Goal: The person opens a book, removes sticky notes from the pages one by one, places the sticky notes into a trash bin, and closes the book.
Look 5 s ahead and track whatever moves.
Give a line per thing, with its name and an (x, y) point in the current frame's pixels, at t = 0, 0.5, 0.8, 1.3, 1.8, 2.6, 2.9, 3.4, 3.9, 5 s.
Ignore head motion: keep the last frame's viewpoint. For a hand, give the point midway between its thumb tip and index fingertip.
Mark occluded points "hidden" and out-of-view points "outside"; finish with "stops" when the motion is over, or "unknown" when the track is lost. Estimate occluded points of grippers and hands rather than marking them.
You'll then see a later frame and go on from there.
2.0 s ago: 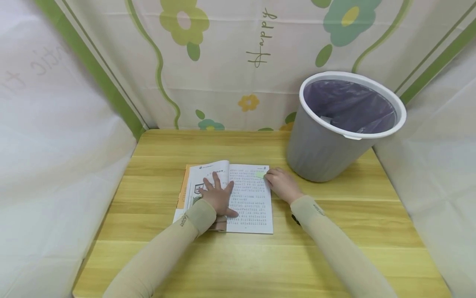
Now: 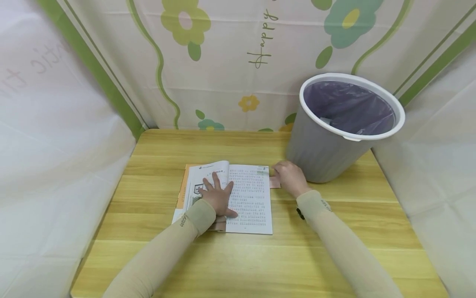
small light green sticky note: (266, 171) (270, 160) (271, 153) (276, 135) (306, 109) (333, 96) (336, 97) (339, 97) (331, 115) hidden
right hand: (274, 171) (277, 162) (280, 155) (292, 137) (325, 112) (351, 99) (352, 99) (354, 100) (347, 111) (370, 88)

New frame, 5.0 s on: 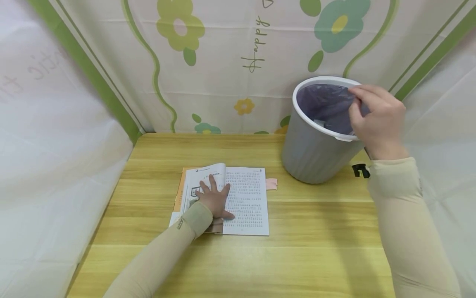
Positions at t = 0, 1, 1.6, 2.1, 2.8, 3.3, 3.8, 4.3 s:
right hand: (358, 90) (324, 141) (306, 165) (294, 182) (276, 200) (268, 204) (266, 205) (265, 203)

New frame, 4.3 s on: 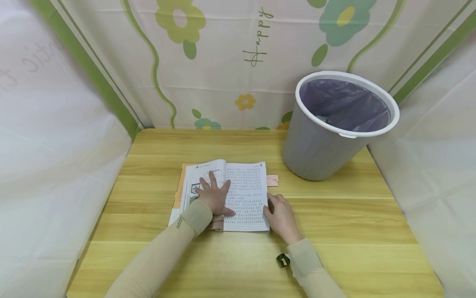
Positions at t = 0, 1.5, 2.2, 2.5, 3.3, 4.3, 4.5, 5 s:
right hand: (266, 200) (266, 201) (261, 195) (264, 193) (261, 191) (229, 207) (220, 209) (217, 213)

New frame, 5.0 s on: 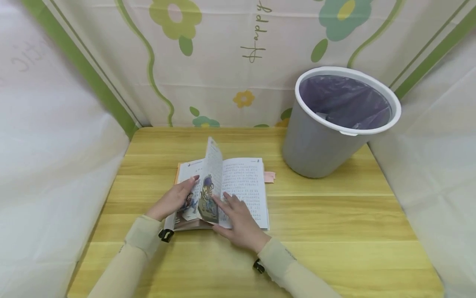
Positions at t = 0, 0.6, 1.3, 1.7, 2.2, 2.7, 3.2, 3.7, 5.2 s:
left hand: (194, 178) (200, 186) (193, 183) (177, 175) (171, 174) (175, 183) (202, 185) (218, 197) (229, 201)
right hand: (215, 213) (257, 193) (239, 193) (210, 211) (202, 219) (204, 222) (209, 220) (227, 212) (241, 208)

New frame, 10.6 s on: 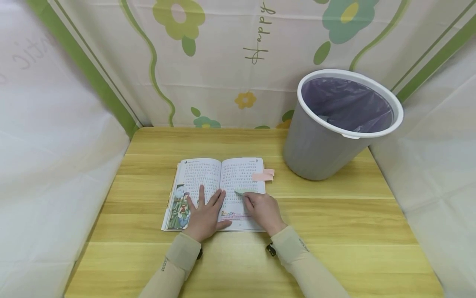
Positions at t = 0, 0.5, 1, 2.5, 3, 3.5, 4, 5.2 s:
large pale green square sticky note: (243, 195) (243, 193) (246, 190) (262, 182) (285, 165) (309, 143) (339, 115) (345, 99)
right hand: (244, 198) (246, 196) (249, 193) (267, 186) (290, 169) (320, 148) (354, 116) (352, 98)

